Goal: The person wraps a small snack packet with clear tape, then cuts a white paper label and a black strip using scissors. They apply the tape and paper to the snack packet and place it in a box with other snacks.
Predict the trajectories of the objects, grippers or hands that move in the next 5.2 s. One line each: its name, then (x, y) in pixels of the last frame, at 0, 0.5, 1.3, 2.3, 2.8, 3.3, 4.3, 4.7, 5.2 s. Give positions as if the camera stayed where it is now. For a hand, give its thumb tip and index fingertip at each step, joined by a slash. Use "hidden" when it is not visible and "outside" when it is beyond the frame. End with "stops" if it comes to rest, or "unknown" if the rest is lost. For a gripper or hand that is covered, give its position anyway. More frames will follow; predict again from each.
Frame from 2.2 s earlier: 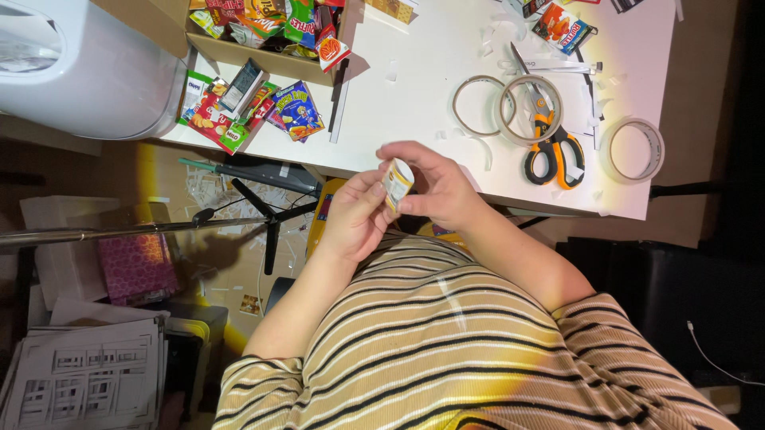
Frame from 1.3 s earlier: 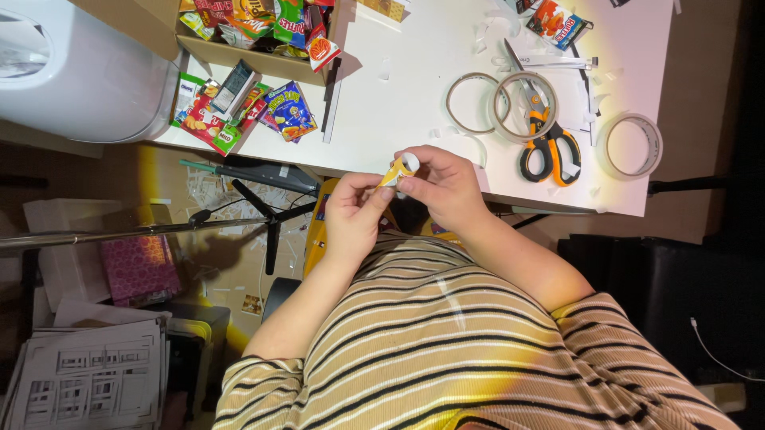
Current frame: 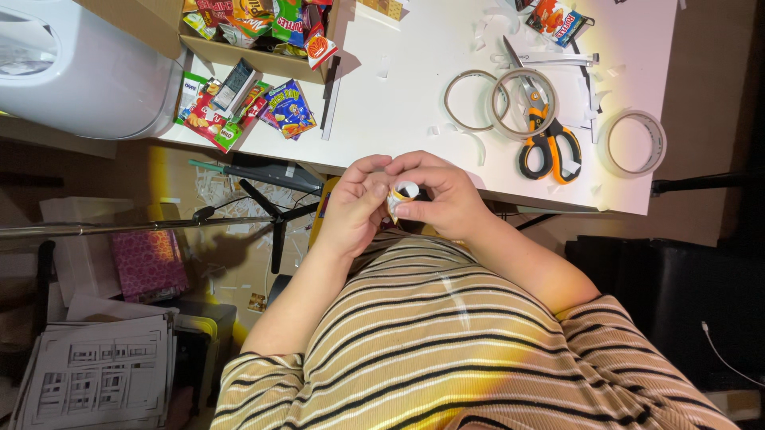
small yellow snack packet: (400, 198) (397, 180) (402, 189) (413, 203) (425, 203) (407, 184) (405, 176) (404, 184) (403, 185)
left hand: (384, 185)/(385, 159) (396, 195)/(389, 164) (396, 185)/(395, 184) (403, 190)/(396, 200) (409, 199)/(405, 207) (386, 187)/(386, 191) (384, 193)/(387, 157) (395, 193)/(390, 176) (384, 183)/(386, 196)
right hand: (395, 213)/(394, 188) (401, 198)/(401, 167) (406, 181)/(404, 183) (402, 171)/(412, 189) (414, 168)/(417, 187) (403, 194)/(408, 167) (409, 189)/(415, 164) (421, 181)/(418, 164) (428, 181)/(432, 166)

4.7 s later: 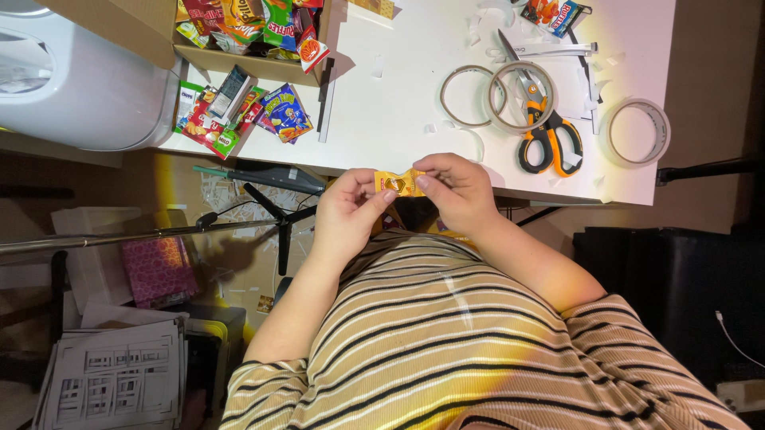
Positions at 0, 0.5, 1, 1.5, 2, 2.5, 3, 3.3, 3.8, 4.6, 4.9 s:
small yellow snack packet: (400, 183) (399, 185) (408, 191) (413, 191) (416, 191) (418, 193) (413, 191) (408, 194) (398, 192) (408, 201) (405, 200)
left hand: (392, 192)/(386, 175) (380, 183)/(382, 196) (389, 188)/(390, 197) (400, 188)/(403, 193) (383, 181)/(388, 202) (398, 184)/(402, 184) (398, 195)/(394, 195) (406, 197)/(403, 189) (391, 191)/(390, 195) stops
right hand: (418, 179)/(414, 163) (425, 180)/(428, 164) (405, 201)/(407, 173) (404, 202)/(413, 179) (411, 199)/(417, 181) (411, 200)/(414, 181) (423, 185)/(406, 187) (419, 191)/(414, 198) (405, 205)/(408, 170) (410, 203)/(412, 191) (402, 206)/(407, 188)

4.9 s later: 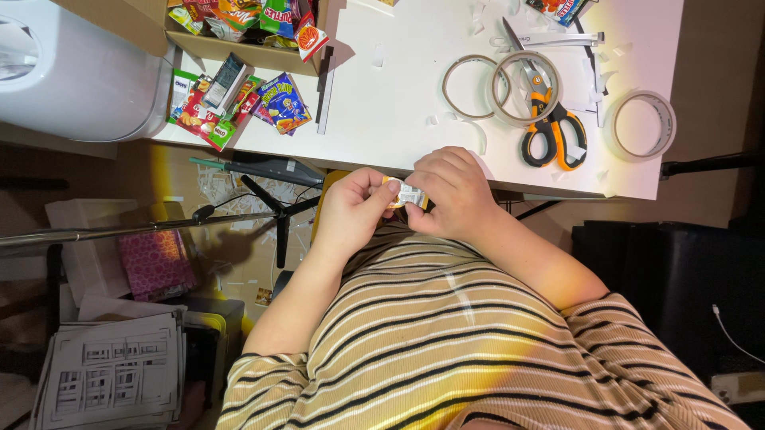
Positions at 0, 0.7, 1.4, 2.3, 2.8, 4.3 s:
small yellow snack packet: (406, 193) (408, 197) (405, 191) (406, 184) (406, 140) (402, 125)
left hand: (393, 184)/(396, 190) (407, 202)/(409, 192) (402, 192)/(402, 177) (400, 184)/(394, 176) (395, 141)/(398, 131) (395, 119)/(395, 127)
right hand: (404, 200)/(409, 182) (422, 194)/(416, 197) (412, 187)/(407, 191) (406, 198)/(406, 164) (402, 150)/(407, 132) (399, 140)/(406, 109)

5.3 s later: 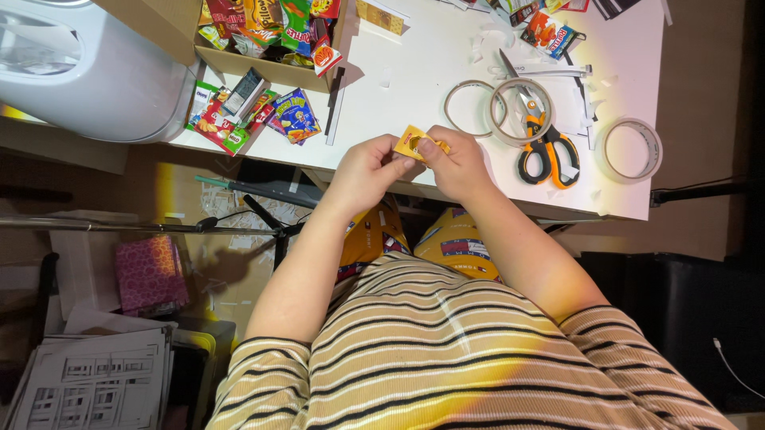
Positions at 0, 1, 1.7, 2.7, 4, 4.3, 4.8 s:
small yellow snack packet: (418, 145) (285, 118) (277, 114) stops
flat golden wrapper with white edges: (380, 18) (380, 18) (380, 18) (380, 18) outside outside outside
left hand: (411, 160)/(410, 157) (283, 126)/(261, 129) (398, 164)/(378, 123) (396, 132)/(372, 79) (407, 127)/(361, 74) (404, 123)/(363, 74) (401, 123)/(373, 83)
right hand: (423, 136)/(425, 158) (409, 151)/(407, 150) (401, 155)/(400, 151) (377, 137)/(383, 105) (362, 28)/outside (404, 43)/(447, 9) (404, 149)/(426, 99)

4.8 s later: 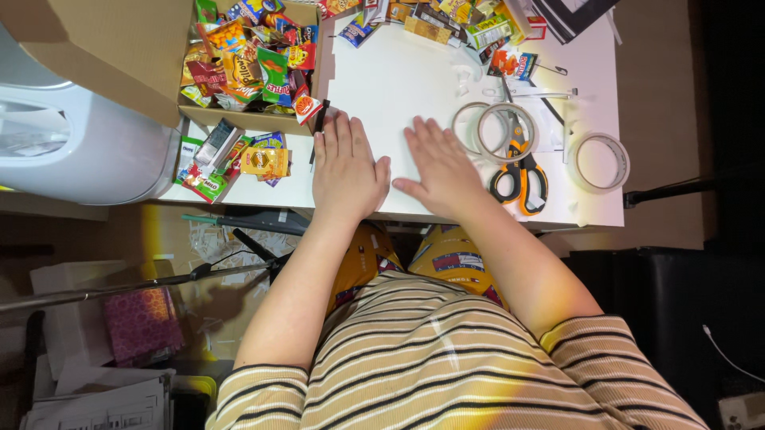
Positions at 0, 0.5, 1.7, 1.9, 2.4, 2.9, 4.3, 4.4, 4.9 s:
yellow paper wrapper with white back: (455, 10) (455, 10) (453, 11) (444, 16) (387, 143) (393, 156) (383, 158) (384, 158) (391, 161)
left hand: (384, 158)/(354, 122) (392, 161)/(354, 115) (391, 161)/(355, 117) (392, 161)/(356, 117) (391, 164)/(383, 148) (387, 166)/(382, 166) (370, 165)/(358, 123) (369, 166)/(362, 126) (372, 165)/(379, 152)
right hand: (390, 182)/(406, 132) (404, 80)/(414, 52) (460, 38)/outside (464, 32)/(459, 17) (399, 164)/(399, 159) (392, 168)/(404, 159) (411, 156)/(412, 130) (411, 158)/(411, 132) (486, 151)/(498, 154)

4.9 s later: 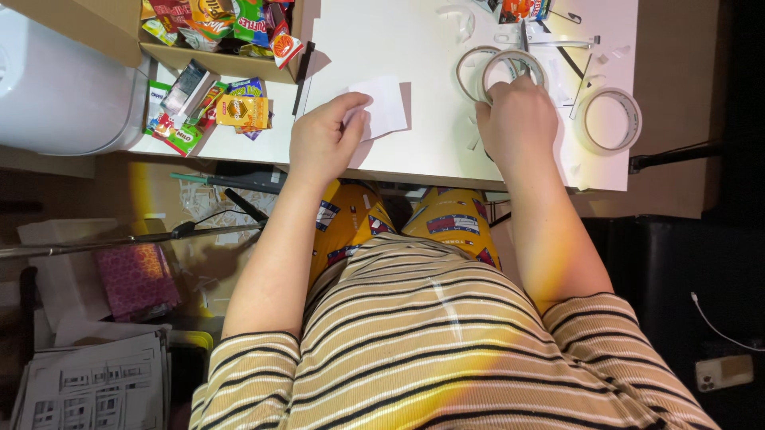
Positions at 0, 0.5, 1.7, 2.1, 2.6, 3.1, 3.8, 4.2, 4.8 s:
yellow paper wrapper with white back: (377, 107) (394, 98) (384, 89) (385, 89) (382, 94) (384, 87) (383, 89) (382, 91) (395, 108)
roll of tape: (514, 76) (465, 92) (451, 88) (444, 86) (439, 89) (454, 89) (454, 86) (451, 83) (450, 115)
left hand: (360, 116)/(368, 102) (385, 125)/(394, 107) (371, 110)/(350, 58) (380, 124)/(353, 53) (380, 125)/(342, 53) (384, 125)/(347, 60) (398, 110)/(400, 103) (398, 112)/(397, 104) (416, 185)/(392, 111)
right hand: (485, 104)/(498, 107) (437, 108)/(446, 100) (409, 119)/(419, 107) (403, 121)/(410, 106) (399, 122)/(404, 110) (413, 110)/(420, 95) (417, 110)/(428, 95) (414, 111)/(424, 98) (406, 136)/(415, 120)

